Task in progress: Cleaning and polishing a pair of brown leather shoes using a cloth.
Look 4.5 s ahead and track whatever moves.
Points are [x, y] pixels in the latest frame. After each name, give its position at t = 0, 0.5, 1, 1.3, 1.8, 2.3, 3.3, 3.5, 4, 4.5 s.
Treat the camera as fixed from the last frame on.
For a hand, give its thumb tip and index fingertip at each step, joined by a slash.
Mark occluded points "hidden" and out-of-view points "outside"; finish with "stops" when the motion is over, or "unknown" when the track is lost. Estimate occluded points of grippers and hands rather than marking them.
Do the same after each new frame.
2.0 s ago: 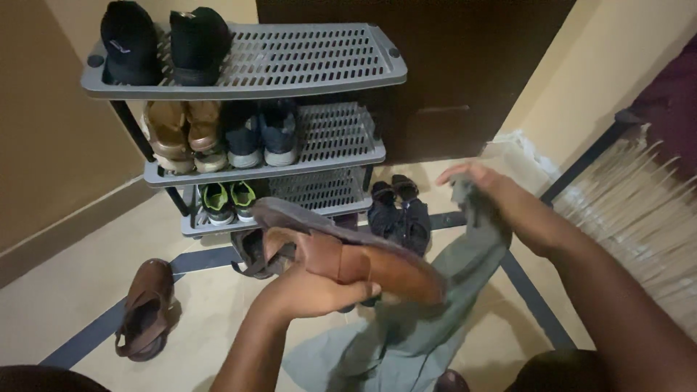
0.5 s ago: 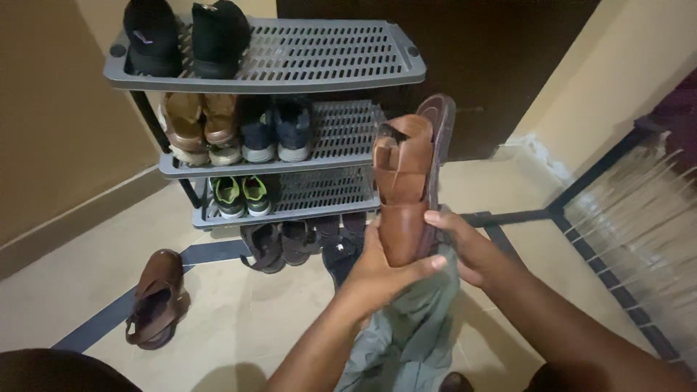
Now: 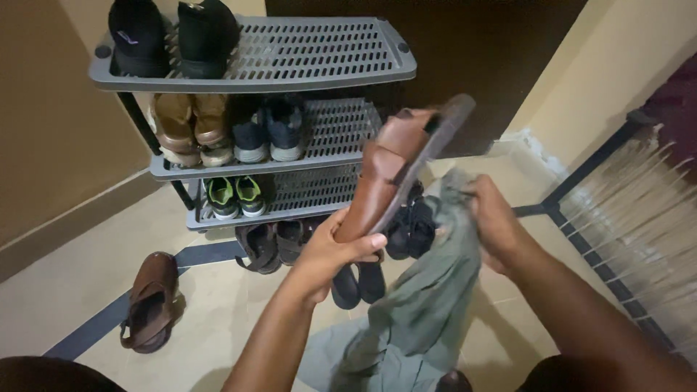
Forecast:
brown leather sandal: [396, 172] [394, 175] [395, 176] [385, 169] [373, 165] [358, 157] [360, 160] [383, 171] [385, 172] [378, 172]
pale green cloth: [419, 294] [403, 302] [403, 289] [405, 295] [414, 283] [417, 285] [416, 287] [411, 275] [407, 272] [391, 293]
left hand: [380, 243]/[373, 208] [383, 246]/[377, 215] [382, 248]/[383, 219] [374, 242]/[375, 219] [371, 238]/[365, 212] [351, 233]/[379, 206] [357, 230]/[336, 203] [375, 239]/[352, 209] [382, 243]/[365, 218] [340, 202]/[374, 221]
right hand: [466, 186]/[445, 193] [446, 193]/[436, 163] [434, 210]/[416, 181] [427, 219]/[409, 192] [467, 172]/[458, 163] [456, 189]/[468, 167] [447, 187]/[452, 164] [441, 195]/[447, 163] [425, 216]/[414, 192] [404, 244]/[389, 216]

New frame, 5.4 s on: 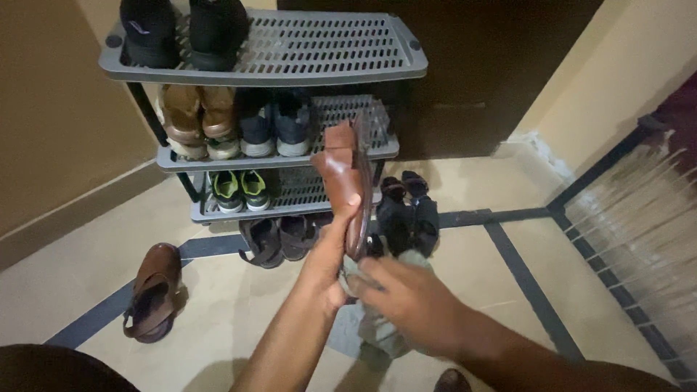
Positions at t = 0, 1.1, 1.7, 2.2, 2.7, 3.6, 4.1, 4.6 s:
brown leather sandal: [348, 180] [411, 192] [394, 196] [389, 201] [390, 207] [386, 223] [394, 217] [347, 186]
pale green cloth: [376, 316] [429, 275] [430, 277] [434, 272] [427, 268] [446, 226] [441, 268] [381, 284]
left hand: [353, 201]/[374, 215] [384, 233]/[385, 219] [373, 237]/[369, 230] [361, 237]/[362, 226] [362, 241]/[361, 231] [369, 258]/[374, 239] [375, 255]/[394, 249] [340, 214]/[358, 218]
right hand: [380, 309]/[350, 285] [460, 210]/[447, 179] [461, 193]/[456, 175] [480, 164]/[476, 145] [476, 165]/[469, 150] [501, 140]/[485, 138] [536, 141]/[520, 141] [378, 304]/[378, 261]

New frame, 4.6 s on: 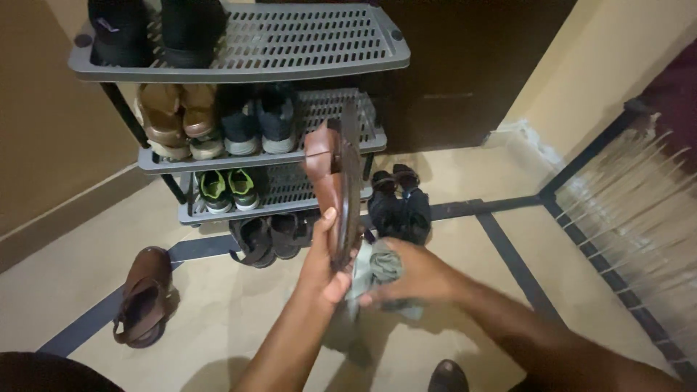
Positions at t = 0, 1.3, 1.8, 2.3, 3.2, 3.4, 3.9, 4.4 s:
brown leather sandal: [335, 183] [377, 196] [363, 187] [358, 195] [345, 197] [356, 193] [385, 205] [397, 213]
pale green cloth: [372, 281] [400, 244] [376, 267] [379, 267] [374, 268] [394, 236] [409, 238] [438, 230]
left hand: [329, 212]/[348, 215] [364, 230]/[354, 224] [355, 226]/[348, 227] [355, 222]/[360, 227] [344, 214]/[354, 222] [343, 216]/[355, 224] [365, 237]/[361, 232] [369, 249]/[367, 234]
right hand: [370, 301]/[369, 258] [414, 205]/[406, 178] [387, 253]/[371, 225] [385, 252]/[368, 225] [384, 272]/[366, 241] [415, 210]/[417, 179] [431, 209]/[416, 178] [471, 158]/[469, 136]

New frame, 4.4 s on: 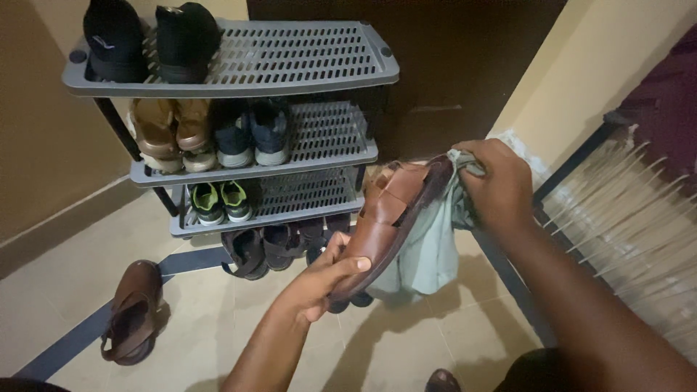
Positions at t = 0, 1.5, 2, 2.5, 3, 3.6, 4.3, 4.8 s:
brown leather sandal: [390, 223] [377, 229] [389, 253] [363, 261] [340, 259] [350, 279] [355, 274] [341, 260]
pale green cloth: [430, 240] [451, 238] [421, 281] [413, 271] [430, 303] [407, 288] [409, 292] [407, 300]
left hand: [363, 259]/[361, 244] [328, 266]/[359, 251] [338, 242]/[338, 206] [355, 235]/[360, 224] [307, 219]/[321, 207] [344, 224]/[359, 218] [354, 223]/[367, 217] [303, 204]/[319, 195]
right hand: [461, 169]/[459, 148] [453, 193]/[444, 174] [406, 235]/[416, 216] [389, 239]/[396, 206] [438, 241]/[442, 224] [377, 241]/[367, 217] [401, 238]/[379, 214] [393, 247]/[383, 229]

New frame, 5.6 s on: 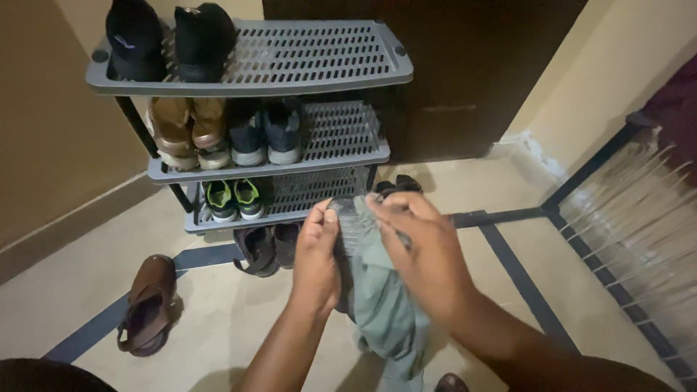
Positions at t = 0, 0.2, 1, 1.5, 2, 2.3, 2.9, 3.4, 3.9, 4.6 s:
brown leather sandal: [348, 245] [330, 237] [306, 223] [307, 223] [309, 221] [305, 225] [335, 218] [336, 225] [330, 224] [336, 227]
pale green cloth: [388, 294] [380, 319] [380, 326] [380, 334] [384, 321] [391, 327] [394, 331] [406, 294] [388, 320] [383, 320]
left hand: [330, 210]/[343, 200] [293, 202]/[301, 197] [244, 192]/[259, 180] [241, 193]/[258, 177] [249, 195]/[269, 182] [230, 195]/[244, 181] [280, 201]/[309, 196] [316, 211]/[341, 219] [319, 213]/[344, 222] [304, 207]/[346, 216]
right hand: [381, 229]/[370, 201] [372, 270]/[356, 240] [376, 278]/[363, 252] [380, 290]/[367, 269] [387, 273]/[375, 247] [401, 281]/[390, 250] [391, 273]/[401, 252] [424, 235]/[425, 204] [400, 278]/[354, 246] [404, 266]/[372, 229]

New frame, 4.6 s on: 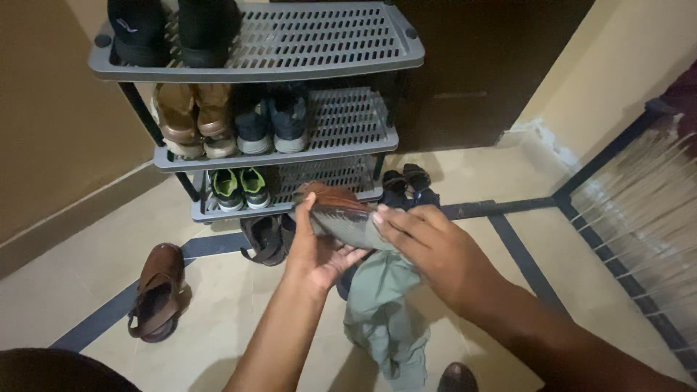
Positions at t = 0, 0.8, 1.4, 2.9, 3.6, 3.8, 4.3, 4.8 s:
brown leather sandal: [340, 216] [352, 239] [355, 229] [398, 265] [374, 254] [379, 256] [372, 259] [385, 268]
pale green cloth: [387, 310] [459, 212] [482, 233] [461, 238] [447, 235] [447, 236] [452, 238] [445, 227]
left hand: [307, 195]/[349, 205] [325, 214]/[356, 226] [315, 215]/[361, 191] [366, 236]/[421, 231] [340, 232]/[371, 204] [349, 237]/[391, 225] [350, 242]/[375, 239] [395, 244]/[397, 212]
right hand: [409, 256]/[377, 218] [528, 152]/[495, 156] [550, 161]/[515, 159] [495, 185]/[495, 147] [481, 186]/[467, 171] [481, 187]/[470, 169] [490, 189]/[481, 171] [479, 171]/[471, 148]

